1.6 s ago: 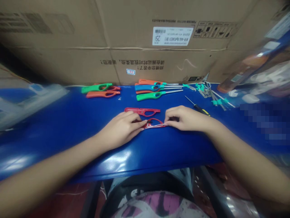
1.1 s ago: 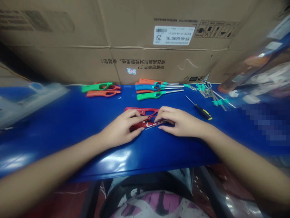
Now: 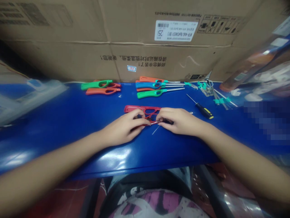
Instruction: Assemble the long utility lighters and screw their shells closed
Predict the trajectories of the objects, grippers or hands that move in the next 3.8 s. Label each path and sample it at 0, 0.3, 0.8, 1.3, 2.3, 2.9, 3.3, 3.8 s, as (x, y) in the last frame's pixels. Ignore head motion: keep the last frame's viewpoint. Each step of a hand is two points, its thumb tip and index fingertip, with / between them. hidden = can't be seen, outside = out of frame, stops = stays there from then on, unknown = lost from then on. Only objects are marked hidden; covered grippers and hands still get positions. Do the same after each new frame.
red lighter shell with metal nozzle: (152, 121) (152, 120) (152, 119) (152, 119) (151, 119) (150, 120) (149, 125) (149, 129)
left hand: (143, 127)/(151, 126) (143, 127)/(152, 126) (143, 127)/(152, 125) (143, 127)/(152, 124) (143, 126)/(152, 123) (144, 125)/(152, 119) (147, 123)/(147, 121) (149, 126)/(149, 122)
right hand: (161, 124)/(158, 123) (161, 123)/(158, 124) (160, 121)/(158, 122) (160, 119)/(160, 121) (159, 122)/(156, 122) (161, 119)/(158, 120) (157, 119)/(153, 115) (160, 113)/(158, 114)

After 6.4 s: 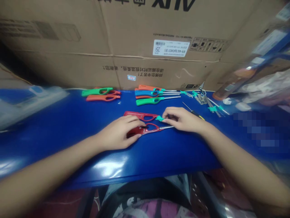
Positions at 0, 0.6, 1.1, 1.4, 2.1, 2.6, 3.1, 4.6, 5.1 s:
teal plastic trigger: (159, 119) (149, 129) (149, 129) (149, 129) (149, 129) (148, 133) (148, 134) (150, 131) (151, 131)
left hand: (139, 135)/(147, 127) (141, 135)/(147, 129) (142, 135)/(147, 129) (142, 136)/(147, 129) (141, 136)/(146, 126) (147, 132)/(146, 133) (146, 133)/(145, 133) (143, 137)/(148, 136) (142, 137)/(148, 134)
right hand: (163, 121)/(164, 121) (155, 131)/(156, 133) (155, 131)/(155, 133) (155, 132)/(155, 133) (155, 133)/(154, 134) (153, 135)/(152, 135) (154, 136)/(145, 128) (160, 138)/(159, 138) (159, 134)/(160, 132)

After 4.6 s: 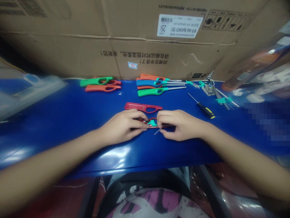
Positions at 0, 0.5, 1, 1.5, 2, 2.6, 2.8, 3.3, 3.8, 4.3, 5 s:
teal plastic trigger: (152, 123) (153, 123) (155, 123) (156, 122) (158, 124) (160, 125) (156, 123) stops
slim silver lighter insert: hidden hidden (207, 88) (206, 89) (145, 113) (145, 118) (142, 121) (142, 124) stops
left hand: (145, 129)/(150, 129) (144, 129)/(150, 127) (140, 131)/(153, 128) (141, 130)/(152, 129) (151, 119)/(154, 119) (148, 121)/(148, 120) (148, 123)/(148, 122) (148, 127)/(149, 125) stops
right hand: (163, 131)/(162, 131) (163, 126)/(163, 125) (202, 91)/(201, 88) (202, 95)/(202, 95) (148, 121)/(150, 117) (158, 130)/(156, 129) (159, 128)/(157, 126) (161, 128)/(160, 127) (158, 126)/(156, 126) (156, 124)/(155, 123) (155, 125)/(155, 126)

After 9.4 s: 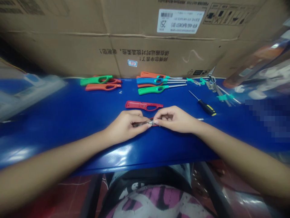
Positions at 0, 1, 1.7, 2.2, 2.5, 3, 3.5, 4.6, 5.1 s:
left hand: (150, 126)/(153, 124) (150, 125)/(153, 122) (150, 125)/(153, 122) (151, 125)/(154, 123) (149, 125)/(152, 121) (147, 127)/(146, 125) (145, 124)/(147, 123) stops
right hand: (154, 122)/(154, 125) (154, 121)/(155, 124) (155, 120)/(154, 122) (154, 120)/(154, 123) (158, 119)/(153, 119) (161, 122)/(150, 120) (163, 125)/(154, 120) (166, 124)/(156, 121) (165, 124)/(156, 122)

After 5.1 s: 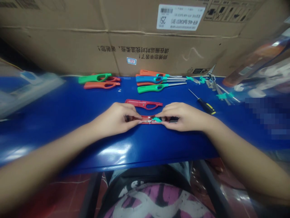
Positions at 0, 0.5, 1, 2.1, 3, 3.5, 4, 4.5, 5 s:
red lighter shell cover: (143, 104) (143, 104) (143, 104) (143, 104) (143, 104) (144, 105) (148, 106) (149, 105) (149, 114)
left hand: (142, 122)/(145, 121) (144, 122)/(147, 117) (144, 124)/(153, 123) (143, 124)/(151, 121) (145, 124)/(152, 119) (142, 117)/(149, 111) (136, 108)/(138, 108) (138, 112)/(143, 101) (139, 123)/(142, 113)
right hand: (164, 122)/(155, 121) (162, 120)/(154, 120) (162, 121)/(153, 121) (162, 128)/(149, 122) (160, 120)/(153, 117) (163, 106)/(156, 106) (161, 111)/(161, 109) (162, 102)/(163, 102) (160, 119)/(154, 110)

